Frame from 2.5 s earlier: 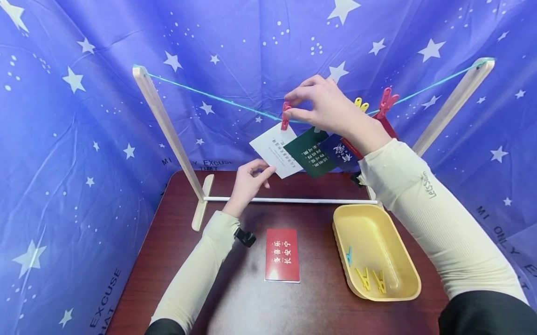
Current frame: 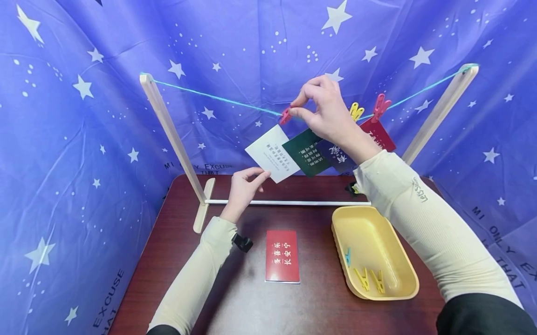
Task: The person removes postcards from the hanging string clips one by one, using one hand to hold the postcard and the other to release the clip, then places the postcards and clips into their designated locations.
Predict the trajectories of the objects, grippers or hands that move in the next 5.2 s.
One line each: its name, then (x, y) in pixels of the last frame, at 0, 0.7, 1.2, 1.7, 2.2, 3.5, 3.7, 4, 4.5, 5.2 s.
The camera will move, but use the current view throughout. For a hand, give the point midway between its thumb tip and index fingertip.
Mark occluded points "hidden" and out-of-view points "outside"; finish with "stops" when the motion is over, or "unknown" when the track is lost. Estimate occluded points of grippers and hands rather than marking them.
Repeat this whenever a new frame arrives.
white postcard: (274, 154) (270, 155) (265, 160) (263, 161) (268, 172) (278, 196) (280, 200) (282, 204) (284, 215) (283, 225)
red clothespin: (286, 116) (289, 111) (296, 115) (305, 124) (310, 137) (330, 177) (333, 183) (339, 188) (347, 198) (357, 213)
left hand: (276, 173) (272, 175) (267, 180) (265, 183) (267, 191) (271, 208) (273, 210) (273, 214) (275, 222) (274, 229)
right hand: (300, 109) (302, 105) (309, 110) (318, 119) (324, 132) (342, 175) (345, 182) (351, 186) (358, 198) (367, 211)

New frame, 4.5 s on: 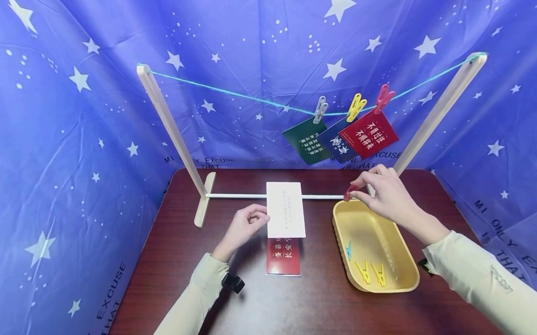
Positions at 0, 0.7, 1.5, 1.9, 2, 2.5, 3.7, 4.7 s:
white postcard: (285, 209) (284, 219) (283, 230) (283, 238) (283, 238) (284, 239) (283, 244) (283, 246)
red clothespin: (349, 193) (359, 207) (361, 219) (362, 227) (363, 227) (364, 229) (363, 235) (361, 244)
left hand: (276, 216) (276, 224) (275, 233) (277, 240) (277, 241) (278, 243) (275, 249) (274, 251)
right hand: (360, 192) (369, 206) (368, 216) (369, 221) (369, 222) (369, 225) (369, 231) (366, 238)

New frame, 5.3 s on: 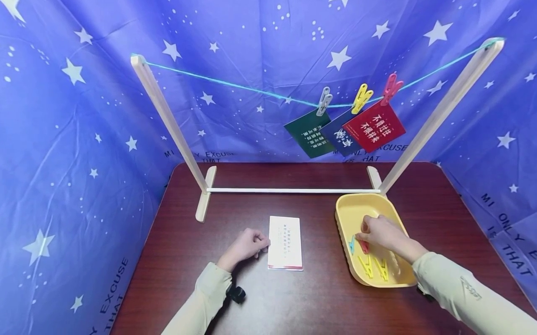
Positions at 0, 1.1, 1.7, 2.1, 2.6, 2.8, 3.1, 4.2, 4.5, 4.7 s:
left hand: (275, 246) (274, 247) (273, 241) (276, 235) (282, 225) (285, 220) (284, 214) (287, 197) (291, 186) (293, 178)
right hand: (368, 236) (371, 236) (374, 233) (371, 232) (364, 228) (360, 226) (353, 219) (332, 192) (323, 173) (320, 156)

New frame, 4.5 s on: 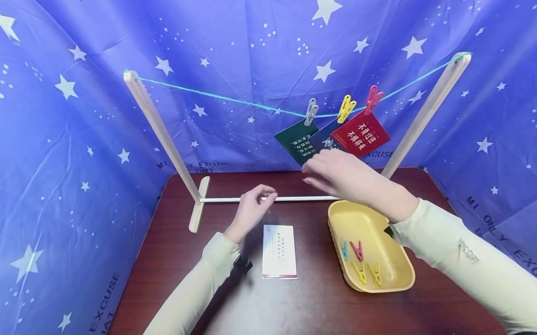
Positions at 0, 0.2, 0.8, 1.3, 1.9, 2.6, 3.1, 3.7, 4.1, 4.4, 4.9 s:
dark green postcard: (300, 141) (300, 141) (300, 141) (300, 143) (301, 145) (301, 146) (300, 146) (298, 145) (296, 146) (294, 148) (292, 150)
left hand: (283, 193) (284, 185) (290, 165) (297, 151) (298, 154) (297, 156) (296, 155) (295, 157) (293, 158) (290, 160) (286, 163)
right hand: (312, 179) (308, 162) (319, 108) (320, 100) (318, 102) (318, 110) (323, 112) (327, 110) (327, 103) (327, 100) (332, 100)

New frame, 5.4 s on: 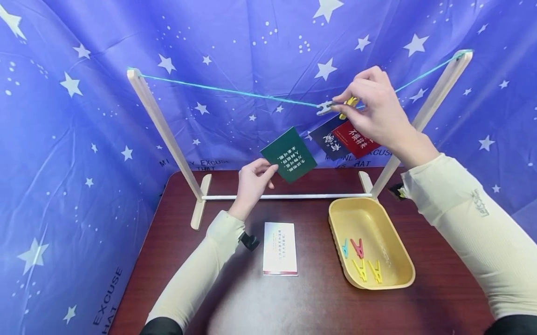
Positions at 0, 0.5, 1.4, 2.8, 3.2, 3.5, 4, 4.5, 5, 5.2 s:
dark green postcard: (289, 155) (286, 163) (289, 176) (288, 203) (286, 211) (283, 219) (280, 226) (279, 234) (280, 240) (281, 240)
gray clothespin: (326, 107) (333, 128) (344, 162) (353, 189) (356, 198) (357, 205) (357, 214) (360, 223) (365, 231) (366, 233)
left hand: (284, 167) (282, 175) (285, 187) (282, 204) (279, 210) (276, 216) (273, 223) (273, 229) (275, 234) (275, 236)
right hand: (343, 104) (352, 126) (354, 160) (364, 188) (363, 197) (363, 201) (363, 209) (365, 218) (369, 225) (370, 227)

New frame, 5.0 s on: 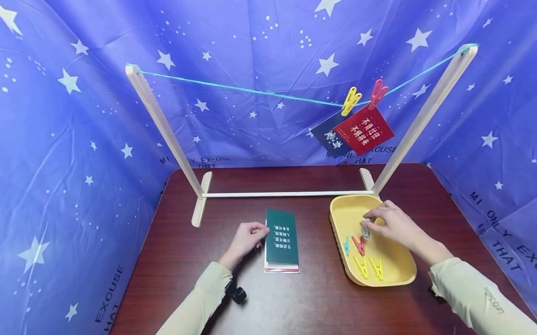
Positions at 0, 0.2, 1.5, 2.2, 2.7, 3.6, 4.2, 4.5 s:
gray clothespin: (366, 229) (367, 231) (374, 238) (373, 241) (375, 245) (376, 248) stops
left hand: (276, 232) (276, 234) (275, 235) (271, 239) (270, 238) (271, 236) (279, 221) (285, 209)
right hand: (371, 223) (371, 224) (382, 232) (379, 235) (380, 241) (382, 240) (371, 224) (366, 212)

